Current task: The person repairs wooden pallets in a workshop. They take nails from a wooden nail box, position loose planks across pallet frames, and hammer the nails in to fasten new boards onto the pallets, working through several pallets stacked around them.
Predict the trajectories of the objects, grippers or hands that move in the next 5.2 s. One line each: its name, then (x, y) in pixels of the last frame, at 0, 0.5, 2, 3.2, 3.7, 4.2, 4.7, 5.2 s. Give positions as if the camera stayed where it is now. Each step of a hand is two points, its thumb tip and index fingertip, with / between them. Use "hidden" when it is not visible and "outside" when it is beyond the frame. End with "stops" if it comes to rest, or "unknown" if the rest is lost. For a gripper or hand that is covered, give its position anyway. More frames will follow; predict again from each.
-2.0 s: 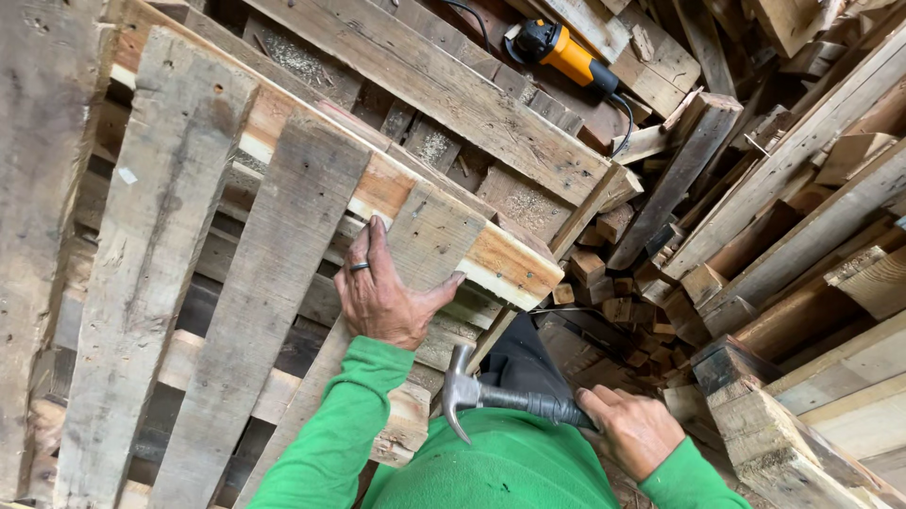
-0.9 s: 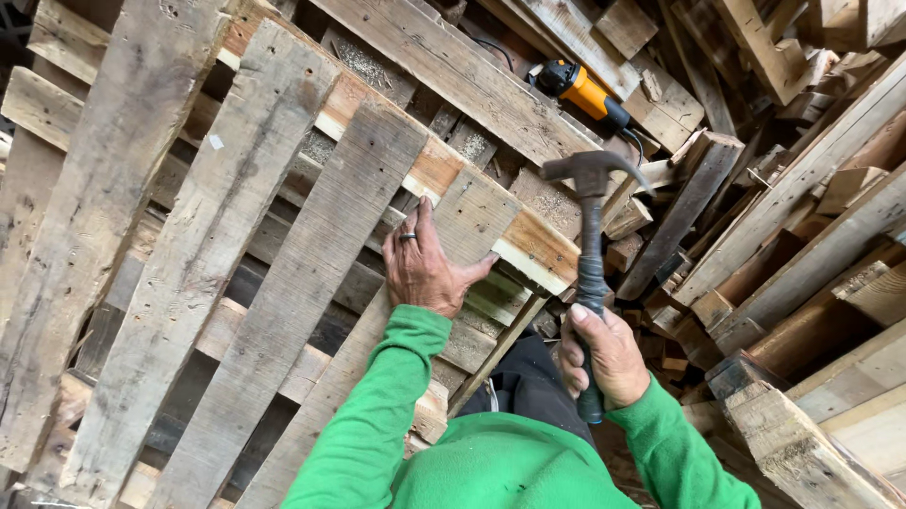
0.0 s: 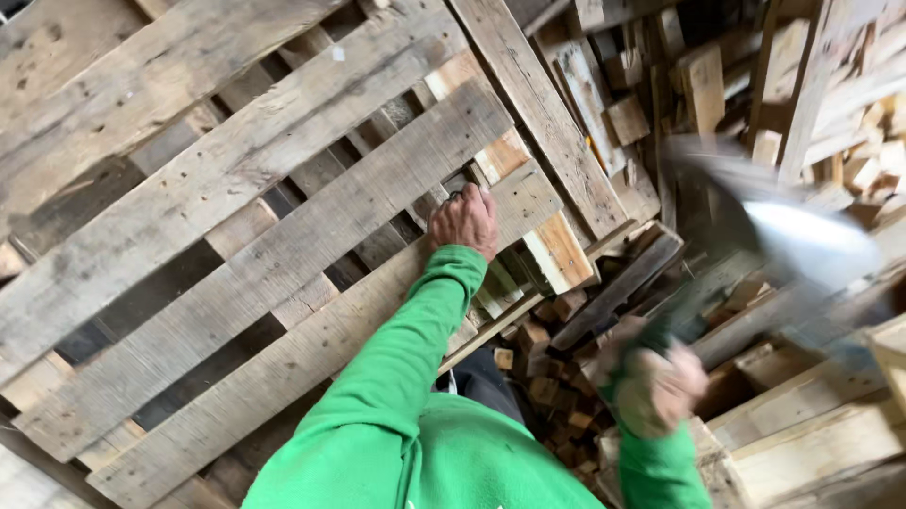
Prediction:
claw hammer with dark grip: (715, 276) (832, 236) (905, 388) (618, 250) (527, 253) (310, 269) (204, 268) (210, 258)
left hand: (482, 186)/(474, 200) (490, 181)/(479, 187) (476, 177)/(460, 207) (474, 173)/(459, 203) (452, 189)/(448, 180) (252, 356)/(242, 353) (2, 489)/outside (1, 473)/(12, 469)
right hand: (647, 344)/(620, 335) (718, 305)/(686, 293) (821, 415)/(760, 355) (591, 289)/(575, 297) (527, 301)/(522, 319) (337, 320)/(357, 329) (238, 316)/(260, 307) (229, 315)/(275, 289)

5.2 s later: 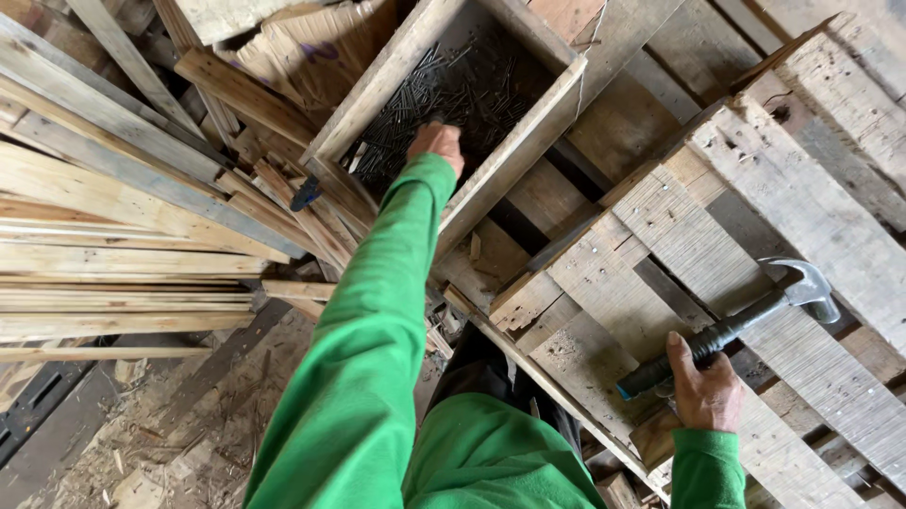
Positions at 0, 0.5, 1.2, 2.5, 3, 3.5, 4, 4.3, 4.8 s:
claw hammer with dark grip: (736, 325) (728, 334) (719, 336) (785, 408) (741, 477) outside outside outside outside
handful of dark nails: (436, 124) (430, 133) (405, 128) (736, 347) (816, 432) (903, 507) outside outside outside
left hand: (456, 126)/(453, 130) (436, 117)/(437, 105) (400, 85)/(407, 90) (764, 315)/(749, 333) (822, 446)/(836, 436) outside outside outside outside
right hand: (672, 340)/(687, 365) (665, 347)/(678, 367) (663, 348)/(672, 363) (735, 426)/(713, 427) (710, 497)/(691, 487) outside outside outside outside

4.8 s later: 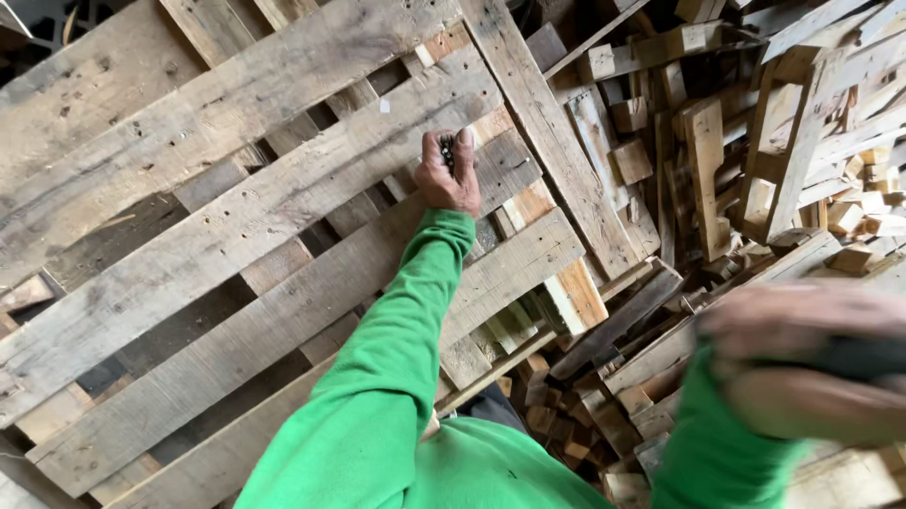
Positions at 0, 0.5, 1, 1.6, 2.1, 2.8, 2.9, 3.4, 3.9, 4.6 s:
claw hammer with dark grip: (864, 356) (867, 330) (757, 278) (586, 233) (540, 252) (519, 267) (519, 254) (538, 259) (557, 221) (866, 272)
handful of dark nails: (447, 148) (450, 145) (446, 145) (439, 133) (461, 192) (446, 198) (449, 175) (482, 156) (495, 159) (450, 134)
left hand: (465, 130)/(458, 140) (460, 130)/(460, 135) (459, 132)/(460, 130) (465, 119)/(464, 121) (460, 149)/(468, 154) (470, 182)/(471, 180) (481, 163)/(479, 159) (510, 145)/(500, 137) (517, 148)/(512, 134) (455, 110)/(458, 106)
right hand: (826, 337)/(770, 330) (800, 314)/(751, 323) (753, 267)/(710, 286) (579, 299)/(569, 314) (537, 297)/(531, 318) (511, 311)/(505, 318) (513, 301)/(508, 312) (532, 302)/(528, 313) (557, 273)/(549, 281) (816, 294)/(760, 293)

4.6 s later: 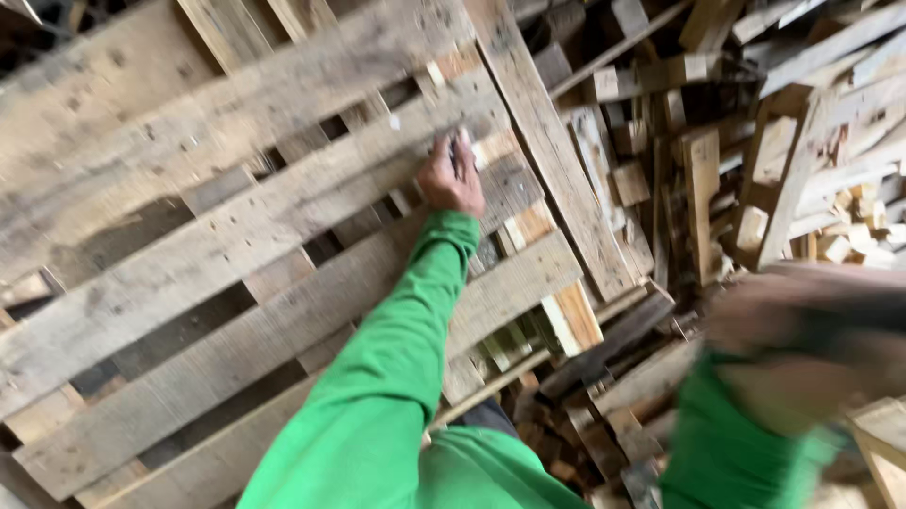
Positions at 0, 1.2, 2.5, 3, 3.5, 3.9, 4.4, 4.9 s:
claw hammer with dark grip: (849, 322) (564, 272) (514, 195) (518, 196) (541, 203) (540, 186) (552, 164) (543, 176)
handful of dark nails: (454, 156) (453, 165) (436, 168) (430, 109) (459, 115) (465, 118) (422, 83) (419, 81)
left hand: (461, 133)/(464, 129) (440, 127)/(454, 134) (430, 135)/(435, 135) (449, 86)/(453, 83) (481, 110)/(477, 93) (490, 118)/(488, 103) (437, 68)/(434, 69) (433, 64)/(427, 63)
right hand: (801, 341)/(747, 335) (554, 314)/(545, 336) (513, 235)/(506, 253) (516, 235)/(510, 248) (539, 252)/(533, 269) (544, 233)/(536, 249) (551, 205)/(547, 225) (549, 207)/(546, 232)

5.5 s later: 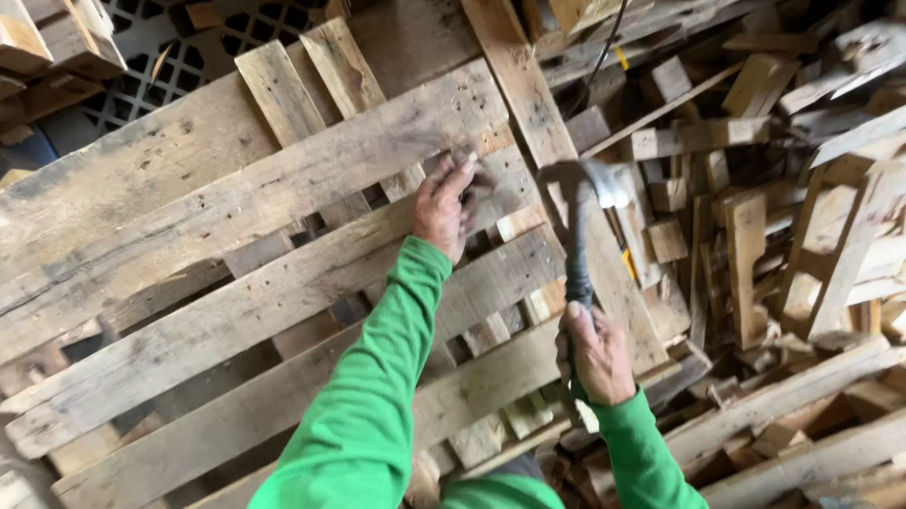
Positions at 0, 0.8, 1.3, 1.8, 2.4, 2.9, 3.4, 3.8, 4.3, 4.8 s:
claw hammer with dark grip: (578, 262) (550, 278) (563, 225) (609, 193) (574, 213) (561, 229) (598, 393) (568, 420) (557, 416) (552, 421)
handful of dark nails: (464, 191) (482, 156) (493, 161) (438, 139) (439, 136) (432, 127) (468, 250) (493, 339) (497, 412) (506, 394)
left hand: (467, 166)/(478, 166) (505, 149)/(500, 137) (517, 155)/(514, 144) (445, 128)/(449, 125) (447, 120)/(443, 109) (437, 107)/(436, 104) (429, 108)/(431, 126) (490, 298)/(509, 287) (503, 377)/(511, 372) (510, 364)/(517, 361)
right hand: (573, 309)/(567, 332) (548, 325)/(546, 342) (573, 272)/(567, 294) (600, 229)/(601, 247) (597, 238)/(588, 246) (576, 270)/(570, 297) (595, 470)/(579, 467) (558, 475)/(542, 488) (541, 455)/(531, 459) (537, 461)/(526, 468)

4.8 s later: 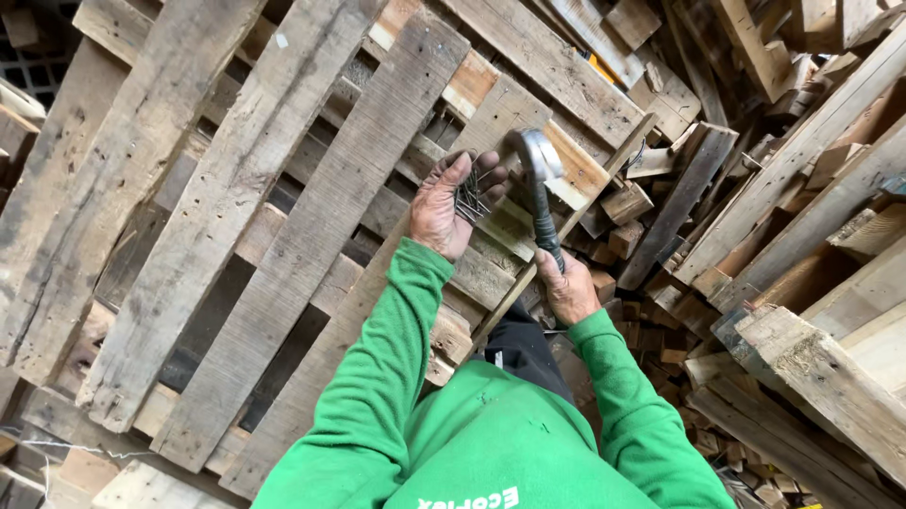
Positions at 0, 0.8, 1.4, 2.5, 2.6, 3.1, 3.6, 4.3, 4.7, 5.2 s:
claw hammer with dark grip: (544, 215) (538, 213) (622, 203) (599, 225) (597, 215) (607, 209) (791, 182) (659, 143) (575, 195) (604, 193)
handful of dark nails: (469, 197) (463, 216) (462, 177) (506, 125) (506, 129) (510, 127) (466, 88) (468, 89) (460, 95) (453, 92)
left hand: (456, 164)/(464, 160) (469, 187)/(476, 187) (469, 142)/(477, 136) (533, 116)/(529, 101) (533, 119)/(529, 104) (537, 118)/(537, 104) (472, 81)/(478, 71) (477, 63)/(483, 70) (469, 70)/(475, 78) (461, 77)/(472, 81)
right hand: (541, 255)/(540, 273) (536, 254)/(533, 273) (592, 270)/(573, 272) (583, 285)/(572, 299) (579, 276)/(567, 288) (578, 253)/(569, 265) (649, 239)/(635, 246) (662, 224)/(651, 242) (599, 211)/(594, 229) (599, 229)/(586, 244)

